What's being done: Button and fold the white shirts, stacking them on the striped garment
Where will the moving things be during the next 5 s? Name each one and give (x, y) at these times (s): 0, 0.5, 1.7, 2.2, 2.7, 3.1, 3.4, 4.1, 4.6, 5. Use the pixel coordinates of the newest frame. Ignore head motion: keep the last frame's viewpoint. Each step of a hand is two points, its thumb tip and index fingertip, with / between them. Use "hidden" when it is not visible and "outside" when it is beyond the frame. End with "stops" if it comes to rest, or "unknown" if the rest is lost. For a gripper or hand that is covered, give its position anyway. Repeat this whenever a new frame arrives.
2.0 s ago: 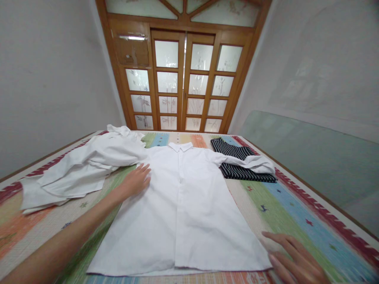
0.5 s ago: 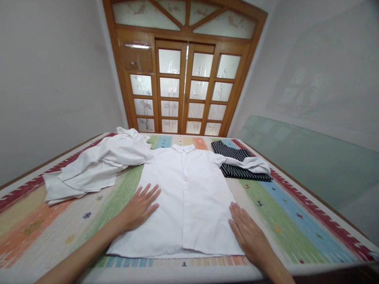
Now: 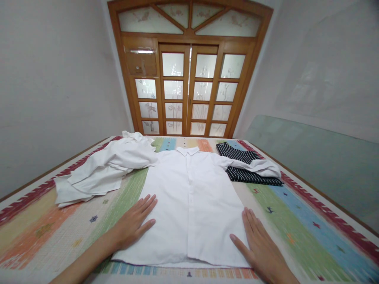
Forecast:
left hand: (153, 221)/(159, 201) (187, 199)/(187, 193) (196, 229)/(196, 232) (187, 252)/(198, 251) (190, 251)/(200, 252) (174, 183)/(171, 174) (168, 188)/(166, 175) (179, 187)/(178, 177) (176, 224)/(180, 193) (182, 193)/(186, 184)

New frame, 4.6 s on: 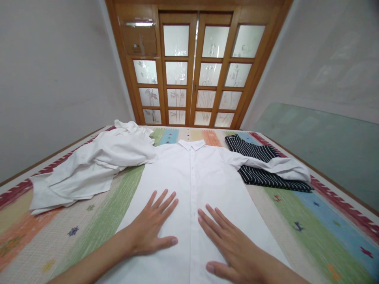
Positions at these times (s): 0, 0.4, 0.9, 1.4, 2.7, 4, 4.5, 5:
left hand: (174, 243)/(180, 202) (183, 203)/(188, 189) (191, 158)/(189, 152) (191, 157)/(189, 148) (188, 152)/(189, 153) (191, 148)/(191, 149) stops
right hand: (211, 270)/(199, 221) outside/(197, 244) (209, 257)/(196, 246) (211, 197)/(205, 194) (195, 146)/(194, 148) stops

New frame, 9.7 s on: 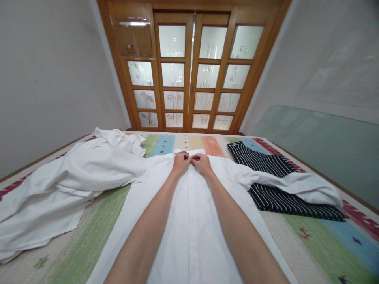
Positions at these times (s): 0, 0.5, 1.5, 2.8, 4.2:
left hand: (190, 158)/(191, 160) (189, 158)/(189, 160) (188, 159)/(188, 159) (185, 160)/(187, 155) (186, 164)/(187, 163)

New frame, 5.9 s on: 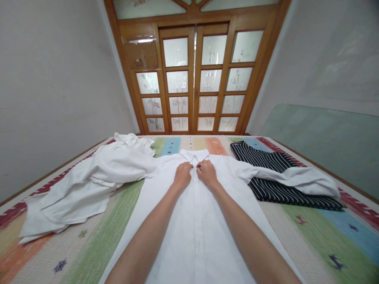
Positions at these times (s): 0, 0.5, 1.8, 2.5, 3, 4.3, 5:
left hand: (185, 173)/(194, 168) (193, 169)/(194, 166) stops

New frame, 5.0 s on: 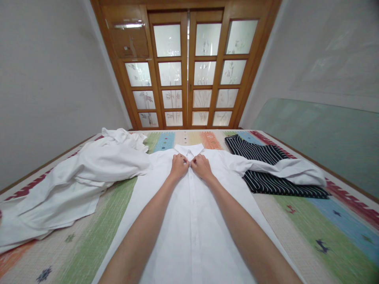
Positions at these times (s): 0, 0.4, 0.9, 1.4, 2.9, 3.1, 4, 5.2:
left hand: (187, 162)/(188, 163) (185, 161)/(187, 162) (177, 161)/(176, 155) (177, 161)/(175, 156) (181, 165)/(178, 158) (180, 172)/(176, 163) (178, 175)/(175, 166) (178, 175)/(175, 167)
right hand: (193, 162)/(193, 163) (191, 163)/(189, 164) (193, 163)/(193, 158) (192, 163)/(191, 157) (191, 174)/(189, 166) (191, 173)/(190, 163) (186, 161)/(185, 161) (183, 162)/(181, 154)

